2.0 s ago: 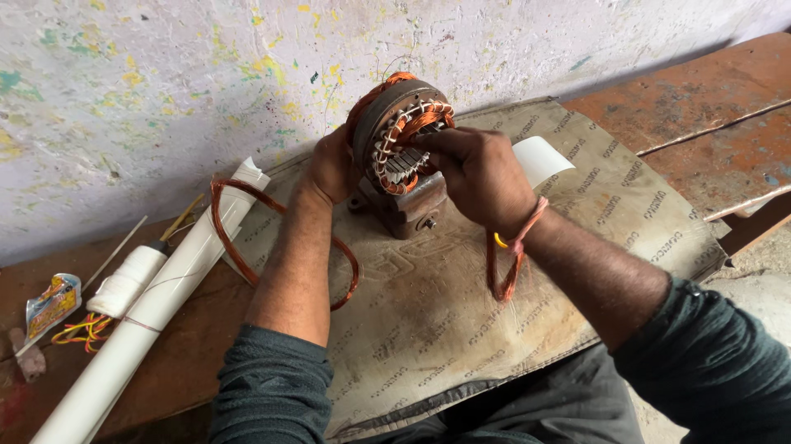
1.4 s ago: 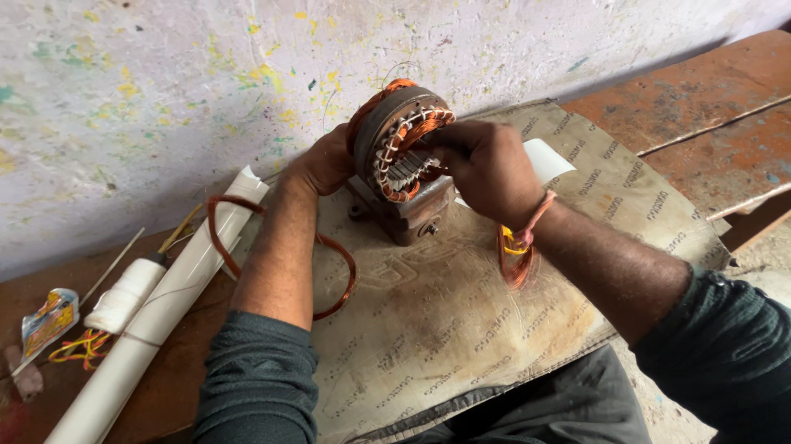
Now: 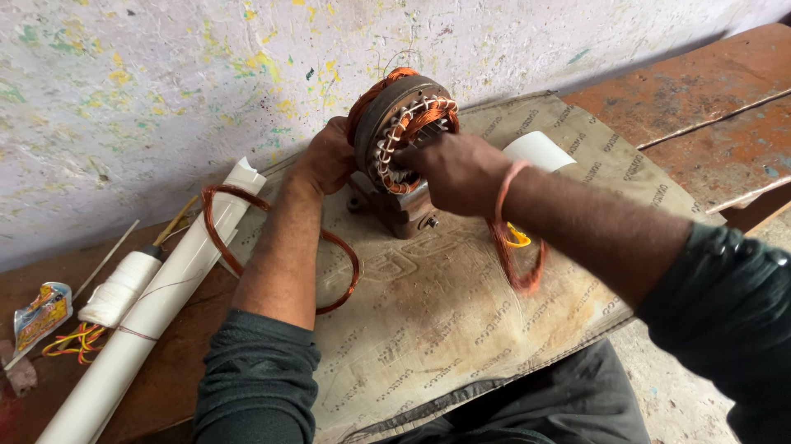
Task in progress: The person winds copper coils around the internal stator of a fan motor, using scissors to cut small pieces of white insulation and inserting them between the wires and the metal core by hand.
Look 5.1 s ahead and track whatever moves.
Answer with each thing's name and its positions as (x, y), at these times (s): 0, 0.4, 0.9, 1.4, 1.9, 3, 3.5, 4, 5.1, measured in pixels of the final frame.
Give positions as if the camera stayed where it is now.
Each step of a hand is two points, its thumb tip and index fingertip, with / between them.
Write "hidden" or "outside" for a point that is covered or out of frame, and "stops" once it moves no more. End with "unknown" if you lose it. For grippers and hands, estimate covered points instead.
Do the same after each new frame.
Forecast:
copper wire coil: (503, 250) (490, 258) (478, 259) (504, 273) (513, 199) (505, 196) (503, 194) (515, 199) (510, 200)
left hand: (379, 150)/(389, 137) (387, 152)/(391, 143) (377, 157)/(384, 144) (382, 150)/(391, 137) (357, 190)/(368, 155) (392, 197)/(389, 157) (390, 194)/(388, 164) (391, 195)/(390, 157) (389, 192)/(395, 153)
right hand: (434, 172)/(402, 168) (422, 171)/(404, 155) (415, 188)/(400, 163) (444, 190)/(414, 171) (428, 203)/(407, 175) (424, 189)/(412, 180) (420, 192)/(408, 179) (418, 166)/(416, 135) (418, 189)/(416, 181)

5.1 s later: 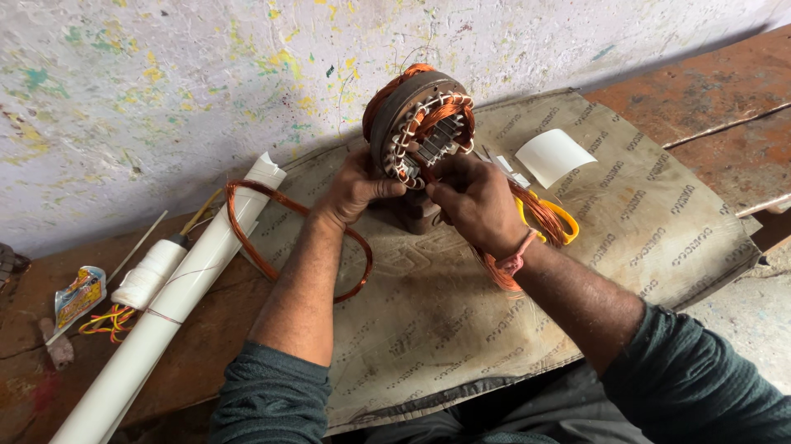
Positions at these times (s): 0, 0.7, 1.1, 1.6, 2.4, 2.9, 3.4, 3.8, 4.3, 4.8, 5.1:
copper wire coil: (525, 200) (490, 273) (529, 193) (518, 192) (523, 199) (516, 197) (510, 190) (515, 188) (514, 188) (515, 191) (517, 199)
right hand: (433, 186)/(431, 178) (441, 178)/(426, 168) (442, 192)/(430, 174) (437, 206)/(427, 165) (435, 192)/(426, 168) (433, 194)/(424, 173) (438, 201)/(426, 172) (443, 189)/(428, 175) (433, 192)/(425, 171) (442, 194)/(428, 176) (440, 212)/(434, 169)

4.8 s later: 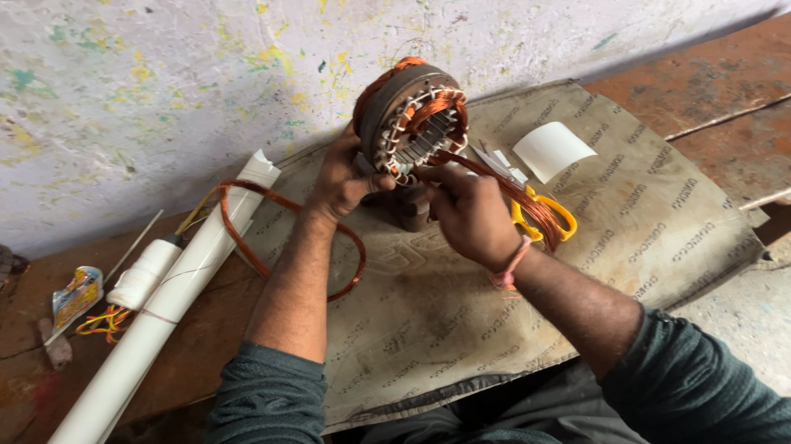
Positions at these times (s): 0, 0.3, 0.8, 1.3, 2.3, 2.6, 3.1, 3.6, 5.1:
copper wire coil: (508, 186) (507, 194) (479, 231) stops
small white insulation strip: hidden hidden hidden hidden (497, 44) (498, 35) (499, 39) hidden (507, 62)
left hand: (397, 187)/(396, 146) (394, 183)/(396, 140) (329, 177)/(305, 148) (338, 187)/(324, 177) (481, 54)/(470, 39) (486, 33)/(490, 32) (490, 35)/(489, 35) (486, 50)/(487, 25) (473, 65)/(431, 96)
right hand: (432, 191)/(418, 172) (431, 209)/(423, 166) (502, 179)/(506, 164) (476, 162)/(465, 156) (508, 51)/(509, 44) (496, 51)/(510, 24) (492, 53)/(503, 32) (504, 48)/(501, 46) (522, 59)/(520, 61)

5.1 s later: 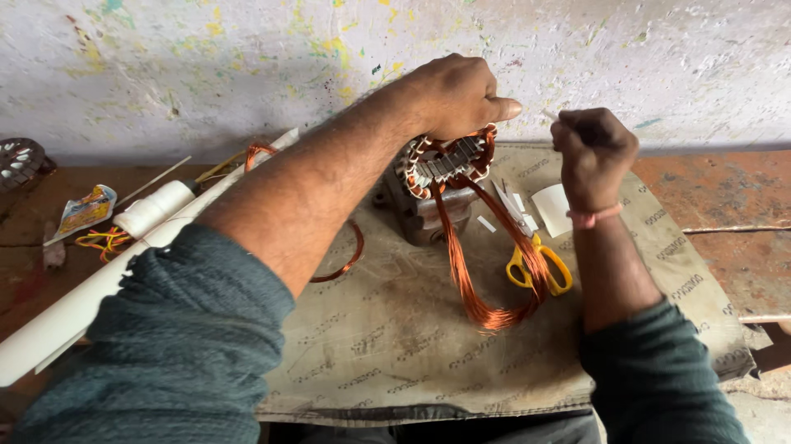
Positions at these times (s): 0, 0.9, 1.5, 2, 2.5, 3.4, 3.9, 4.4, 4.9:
copper wire coil: (489, 261) (489, 261) (489, 261) (489, 261) (489, 261) (508, 263) (511, 268) (502, 277) (495, 272)
left hand: (516, 111)/(468, 128) (524, 113)/(468, 128) (525, 117)/(470, 133) (521, 117)/(467, 130) (524, 118)/(471, 129) (447, 176)/(390, 143) (444, 176)/(388, 143) (390, 128)/(393, 137) (437, 161)/(448, 138)
right hand: (565, 119)/(562, 120) (452, 219)/(440, 204) (442, 206)/(435, 197) (442, 203)/(436, 192) (447, 179)/(448, 164) (476, 366)/(492, 336) (485, 369)/(501, 345) (593, 208)/(591, 209) (570, 211)/(568, 225)

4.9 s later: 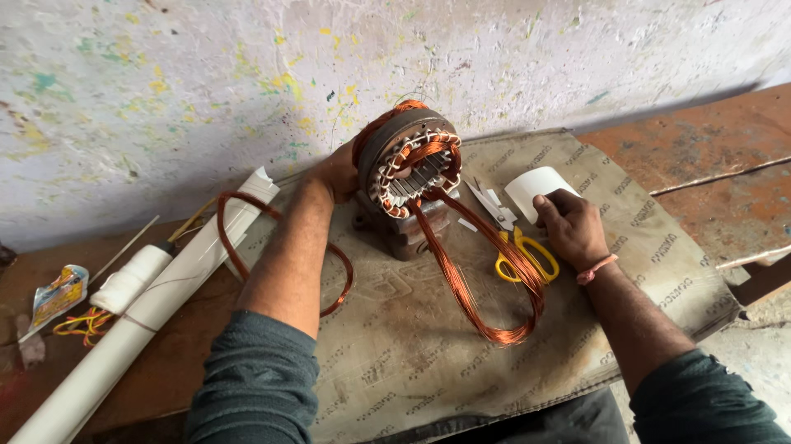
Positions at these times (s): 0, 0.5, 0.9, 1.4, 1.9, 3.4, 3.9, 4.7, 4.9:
copper wire coil: (482, 271) (481, 268) (482, 270) (483, 267) (482, 271) (482, 273) (481, 267) (490, 260) (486, 288)
left hand: (404, 177)/(410, 152) (393, 167)/(403, 146) (393, 168)/(407, 158) (396, 163)/(403, 147) (386, 156)/(397, 149) (402, 160)/(412, 149) (342, 141)/(346, 146) (409, 274)/(422, 262) (464, 264)/(477, 230)
right hand: (539, 200)/(540, 212) (530, 201)/(534, 208) (525, 206)/(532, 211) (524, 207)/(533, 208) (526, 211)/(533, 210) (528, 216)/(537, 215) (547, 205)/(548, 211) (517, 238)/(510, 219) (502, 266)/(490, 243)

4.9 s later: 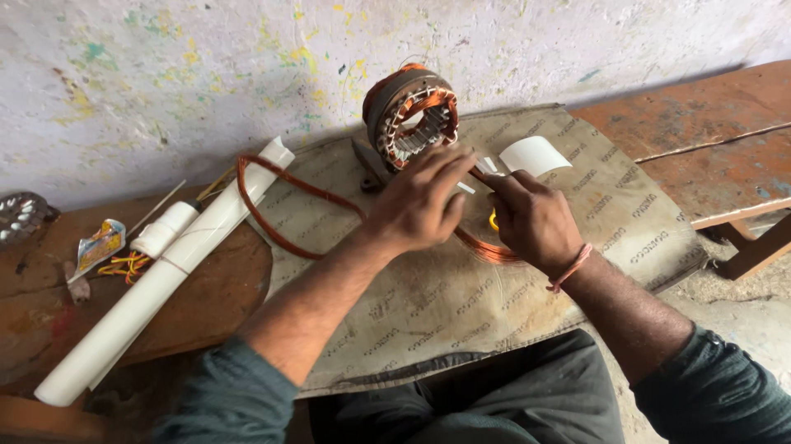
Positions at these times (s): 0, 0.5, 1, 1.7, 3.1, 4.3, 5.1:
copper wire coil: (482, 234) (499, 185) (468, 182) (464, 214) (433, 197) (432, 196) (449, 194)
left hand: (461, 195)/(472, 165) (483, 176)/(476, 188) (430, 133)/(441, 143) (443, 149)/(458, 164) (357, 148)/(348, 139) (427, 118)/(438, 94) (414, 127)/(421, 111)
right hand: (494, 198)/(484, 176) (524, 150)/(514, 148) (478, 127)/(475, 118) (455, 164)/(445, 134) (453, 135)/(451, 135) (441, 131)/(447, 132) (471, 150)/(458, 137)

